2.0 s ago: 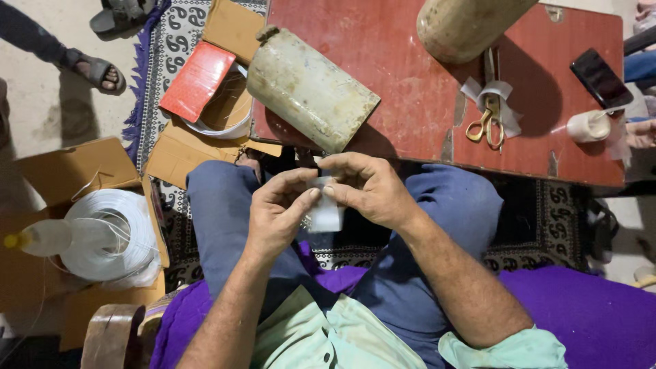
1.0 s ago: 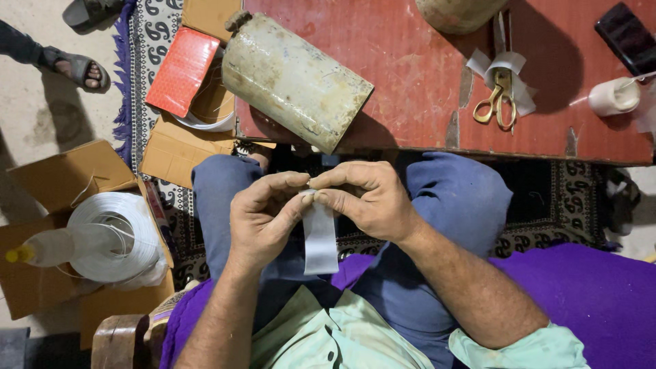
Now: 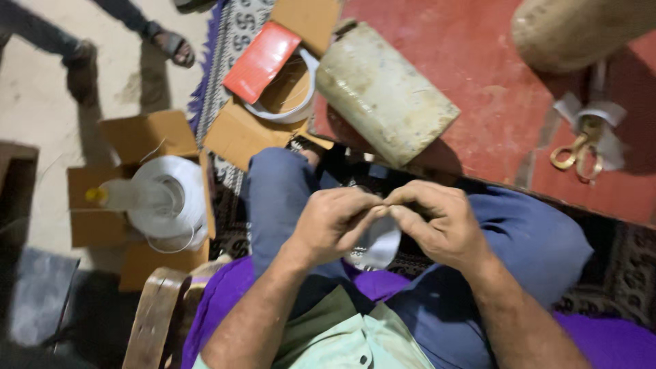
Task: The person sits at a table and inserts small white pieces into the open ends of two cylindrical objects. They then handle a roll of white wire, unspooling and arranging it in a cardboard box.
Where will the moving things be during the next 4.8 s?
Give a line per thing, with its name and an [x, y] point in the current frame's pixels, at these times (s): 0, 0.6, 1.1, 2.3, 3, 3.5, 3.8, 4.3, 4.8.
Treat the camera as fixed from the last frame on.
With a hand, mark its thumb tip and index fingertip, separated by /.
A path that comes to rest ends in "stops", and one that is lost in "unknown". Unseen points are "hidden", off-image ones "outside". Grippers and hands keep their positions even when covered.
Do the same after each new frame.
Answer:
translucent white insulation strip: [377, 243] [383, 218] [360, 260] [396, 196] [384, 231] [375, 230] [387, 249] [388, 252] [379, 246]
left hand: [382, 211]/[381, 205] [370, 184]/[369, 182] [379, 223]/[377, 221] [382, 228]/[392, 218] [368, 199]/[374, 184] [359, 211]/[369, 202] [373, 214]/[374, 194] [373, 213]/[375, 200] [375, 212]/[375, 212]
right hand: [396, 207]/[392, 202] [423, 180]/[418, 174] [390, 234]/[386, 222] [416, 188]/[420, 169] [392, 207]/[388, 181] [389, 212]/[382, 194] [392, 209]/[391, 195] [392, 210]/[391, 198] [397, 212]/[391, 203]

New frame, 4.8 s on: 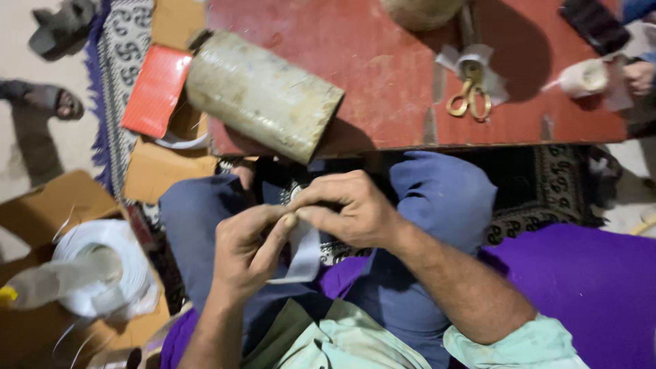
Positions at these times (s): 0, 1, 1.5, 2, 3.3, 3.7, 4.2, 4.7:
translucent white insulation strip: [303, 251] [294, 244] [293, 285] [308, 239] [342, 227] [328, 222] [352, 168] [320, 149]
smaller worn metal cylinder: [263, 96] [263, 96] [263, 96] [263, 96] [263, 96] [263, 96] [263, 96] [249, 101]
left hand: [290, 218]/[292, 217] [278, 206]/[283, 204] [303, 235]/[292, 238] [307, 240]/[303, 248] [317, 222]/[318, 217] [305, 211]/[305, 208] [246, 152]/[221, 134] [203, 47]/[198, 48]
right hand: [307, 212]/[298, 205] [330, 186]/[319, 177] [311, 240]/[308, 231] [321, 237]/[316, 231] [350, 231]/[350, 210] [346, 234]/[349, 204] [350, 181]/[357, 164] [320, 158]/[322, 139]

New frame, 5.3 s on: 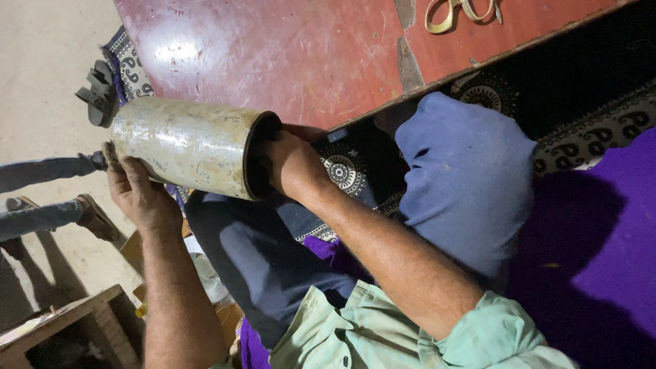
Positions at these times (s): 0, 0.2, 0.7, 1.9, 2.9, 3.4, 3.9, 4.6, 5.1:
smaller worn metal cylinder: [195, 147] [195, 149] [198, 150] [196, 152] [196, 152] [197, 148] [192, 154] [168, 143] [124, 52]
left hand: [123, 160]/[123, 143] [125, 165]/[122, 147] [132, 170]/[117, 149] [129, 164]/[116, 141] [135, 157]/[120, 137] [129, 143]/[133, 139] [143, 170]/[144, 159] [125, 123]/[157, 147] [79, 12]/[107, 26]
right hand: [267, 161]/[257, 151] [264, 161]/[261, 154] [264, 158]/[260, 148] [270, 176]/[259, 159] [269, 170]/[261, 158] [273, 168]/[261, 154] [316, 160]/[313, 151] [246, 132]/[207, 121] [217, 62]/[171, 33]

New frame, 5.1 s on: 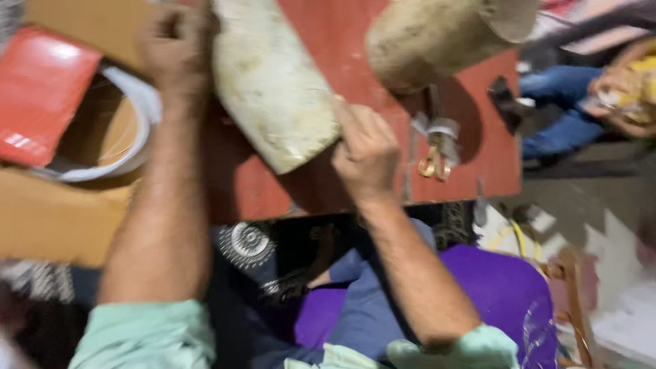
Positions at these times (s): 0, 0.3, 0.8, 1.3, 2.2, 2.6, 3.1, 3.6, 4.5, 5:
smaller worn metal cylinder: [272, 77] [287, 62] [303, 64] [285, 48] [291, 67] [290, 54] [293, 45] [318, 59] [348, 44] [348, 44]
left hand: outside/[211, 17] [250, 2]/outside [300, 165]/[263, 129] [171, 142]/[150, 131] outside outside outside unknown
right hand: [351, 139]/[339, 100] [371, 114]/[360, 81] [384, 123]/[381, 92] [263, 23]/outside [235, 38]/outside [224, 28]/outside [231, 32]/outside [245, 7]/[338, 60] outside outside

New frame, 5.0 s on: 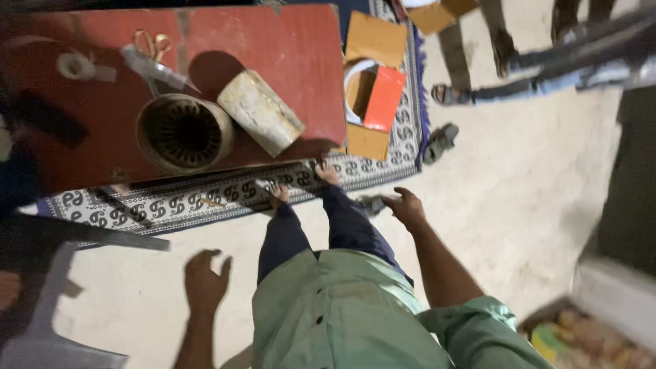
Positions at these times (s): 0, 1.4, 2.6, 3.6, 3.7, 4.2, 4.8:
translucent white insulation strip: hidden [430, 242] [398, 196] [329, 152] [331, 152] [311, 173] [306, 187]
dark plastic armchair: [46, 292] [159, 308] [294, 258] [307, 232] stops
left hand: [230, 258]/[218, 252] [225, 303]/[196, 305] [237, 259]/[228, 258] [211, 268]/[200, 264] [212, 262]/[201, 256] [251, 229]/[246, 219] [300, 184]/[299, 180]
right hand: [380, 196]/[392, 186] [423, 244]/[430, 233] [391, 195]/[398, 188] [328, 157]/[339, 152] [329, 158]/[340, 155] [311, 185]/[317, 180] [306, 200]/[313, 181]

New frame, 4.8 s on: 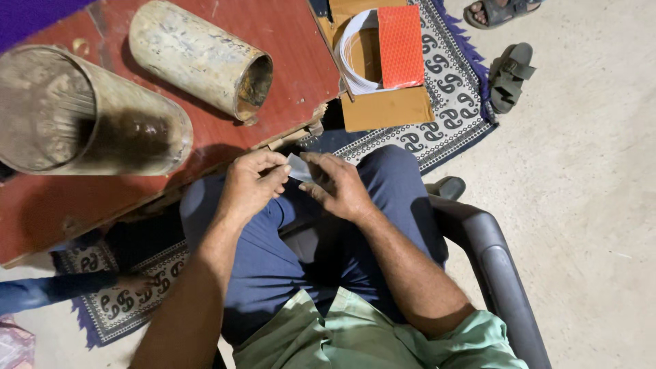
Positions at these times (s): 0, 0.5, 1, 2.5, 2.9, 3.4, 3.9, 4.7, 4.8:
translucent white insulation strip: [299, 169] [292, 172] [289, 163] [282, 147] [266, 107] [253, 103] [264, 102] [282, 102] [284, 100]
smaller worn metal cylinder: [201, 59] [201, 59] [201, 59] [201, 59] [201, 59] [197, 60] [196, 60] [208, 37] [211, 36]
left hand: [290, 168]/[288, 165] [283, 166]/[286, 164] [278, 156]/[282, 154] [270, 147]/[267, 148] [234, 122]/[206, 106] [241, 123]/[209, 89] [242, 124]/[209, 91] [253, 71]/[230, 36] [249, 57]/[230, 28]
right hand: [305, 189]/[304, 154] [291, 185]/[291, 161] [291, 175]/[286, 156] [290, 157]/[286, 148] [270, 115]/[270, 106] [261, 114]/[260, 97] [254, 116]/[248, 95] [286, 110]/[286, 97] [286, 108]/[287, 95]

